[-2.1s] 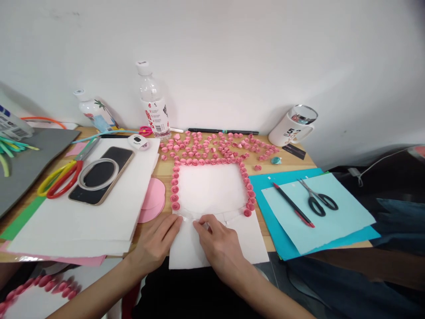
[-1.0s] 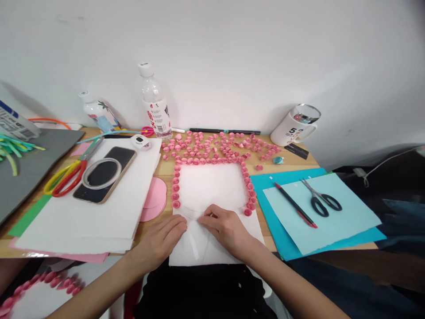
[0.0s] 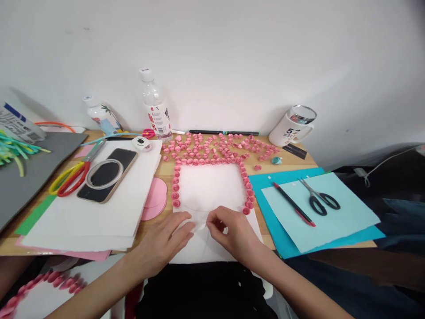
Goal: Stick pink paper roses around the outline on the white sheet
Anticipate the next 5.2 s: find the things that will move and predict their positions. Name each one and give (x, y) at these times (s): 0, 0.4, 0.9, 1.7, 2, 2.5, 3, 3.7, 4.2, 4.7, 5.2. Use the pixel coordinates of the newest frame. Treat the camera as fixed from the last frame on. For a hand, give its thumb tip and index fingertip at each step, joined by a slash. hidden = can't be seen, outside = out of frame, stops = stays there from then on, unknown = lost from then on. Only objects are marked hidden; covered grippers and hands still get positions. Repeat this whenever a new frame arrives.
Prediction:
strip of double-sided tape: (199, 225) (200, 229) (199, 231) (192, 226) (194, 226) (189, 219) (190, 220) (187, 216) stops
left hand: (187, 233)/(193, 225) (198, 243)/(204, 231) (193, 244)/(199, 239) (186, 234)/(209, 223) (178, 240)/(206, 222) (168, 237)/(180, 226) (168, 238)/(180, 225) (174, 228)/(183, 220) (177, 225)/(183, 220) stops
right hand: (211, 227)/(208, 232) (210, 232)/(208, 239) (203, 235)/(202, 243) (205, 225)/(210, 194) (203, 233)/(201, 209) (198, 221)/(202, 203) (199, 225)/(202, 208) (198, 218)/(200, 203) (199, 217)/(197, 203) (199, 218)/(197, 204) (200, 219)/(193, 203)

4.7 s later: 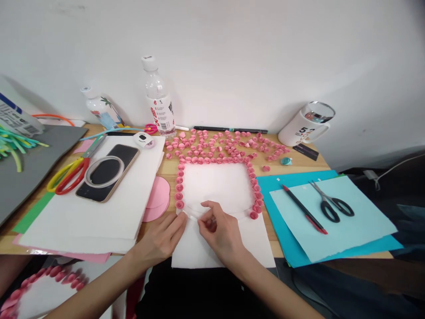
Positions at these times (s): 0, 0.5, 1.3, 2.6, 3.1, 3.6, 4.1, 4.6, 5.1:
strip of double-sided tape: (193, 217) (192, 215) (193, 218) (193, 217) (205, 218) stops
left hand: (181, 231)/(188, 224) (182, 228)/(188, 222) (180, 229)/(188, 219) (182, 228)/(188, 222) (186, 228)/(192, 224) (200, 221)/(198, 232) (200, 220)/(200, 229) (199, 219)/(197, 227) (208, 238)/(205, 247)
right hand: (204, 221)/(201, 206) (205, 222)/(197, 206) (208, 222)/(201, 202) (205, 231)/(199, 208) (219, 231)/(218, 205) (219, 232)/(219, 204) (221, 231)/(222, 203) (221, 231)/(221, 203) (218, 251)/(226, 208)

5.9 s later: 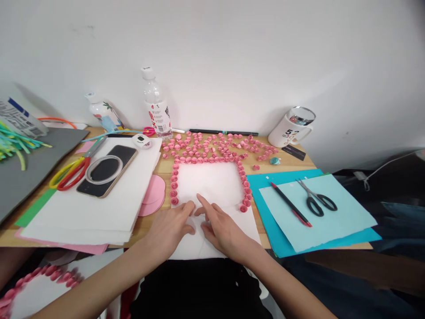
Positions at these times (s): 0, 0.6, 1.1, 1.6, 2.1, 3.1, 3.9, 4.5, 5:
white tape backing strip: hidden hidden hidden (197, 214) (196, 214) (196, 215) (226, 214) (254, 195) (235, 167)
left hand: (188, 225)/(193, 217) (190, 226)/(193, 218) (190, 227)/(193, 218) (190, 226)/(193, 218) (190, 224)/(193, 217) (190, 226)/(192, 219) (190, 226)/(193, 214) (184, 224)/(200, 212) (187, 227)/(221, 203)
right hand: (207, 225)/(197, 197) (206, 226)/(197, 192) (204, 217)/(197, 189) (201, 214)/(192, 189) (203, 215)/(195, 190) (202, 216)/(195, 191) (242, 210)/(240, 194) (268, 189)/(274, 171) (236, 159)/(233, 141)

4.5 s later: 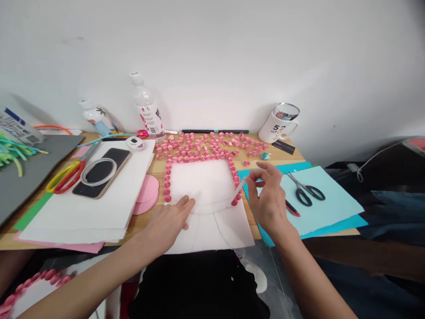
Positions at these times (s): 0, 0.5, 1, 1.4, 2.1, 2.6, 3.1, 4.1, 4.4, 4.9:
white tape backing strip: (239, 188) (221, 163) hidden hidden hidden hidden hidden hidden hidden hidden
left hand: (176, 219)/(192, 208) (177, 222)/(211, 198) (190, 207)/(194, 206) (214, 177)/(216, 177) (228, 179)/(226, 182) (232, 182)/(230, 183) stops
right hand: (252, 181)/(256, 164) (221, 155)/(217, 138) (326, 228)/(302, 209) (237, 175)/(228, 173) (249, 177)/(251, 156) (253, 186)/(255, 175) (252, 187)/(255, 175) (251, 189)/(255, 176) stops

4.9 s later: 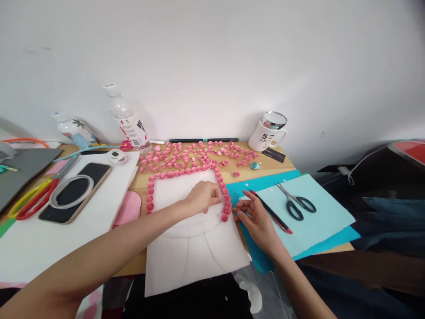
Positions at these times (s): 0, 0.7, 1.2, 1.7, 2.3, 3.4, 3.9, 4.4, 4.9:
left hand: (223, 200)/(216, 201) (223, 202)/(219, 203) (218, 205)/(216, 205) (217, 206)/(216, 204) (220, 204)/(220, 206) (211, 202)/(212, 208) (214, 198)/(214, 202) (210, 209)/(209, 210) (198, 270)/(199, 273)
right hand: (239, 209)/(243, 192) (240, 207)/(247, 195) (238, 206)/(245, 196) (238, 207)/(245, 196) (238, 207)/(245, 195) (239, 207)/(244, 195) (237, 208)/(243, 196) (249, 175)/(245, 168) (236, 183)/(229, 180)

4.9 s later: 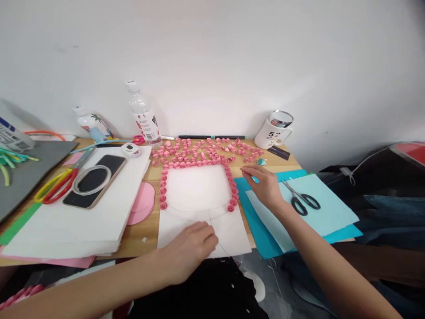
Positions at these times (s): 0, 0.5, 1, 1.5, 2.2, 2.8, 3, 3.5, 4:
pink paper rose: (244, 174) (225, 211) (225, 211) (226, 211) (228, 209) (224, 209) (224, 208) (225, 216) (223, 213)
left hand: (211, 249)/(213, 252) (217, 229)/(219, 219) (220, 227)/(221, 219) (219, 227)/(224, 215) (224, 229)/(227, 210) (222, 233)/(229, 210) (221, 234)/(233, 207) (223, 245)/(234, 212) (216, 221)/(219, 200)
right hand: (245, 174)/(238, 172) (227, 214)/(220, 206) (228, 213)/(220, 208) (232, 216)/(225, 205) (243, 223)/(230, 210) (250, 198)/(241, 186) (247, 166)/(240, 163) (220, 157)/(219, 161) (225, 149)/(224, 152)

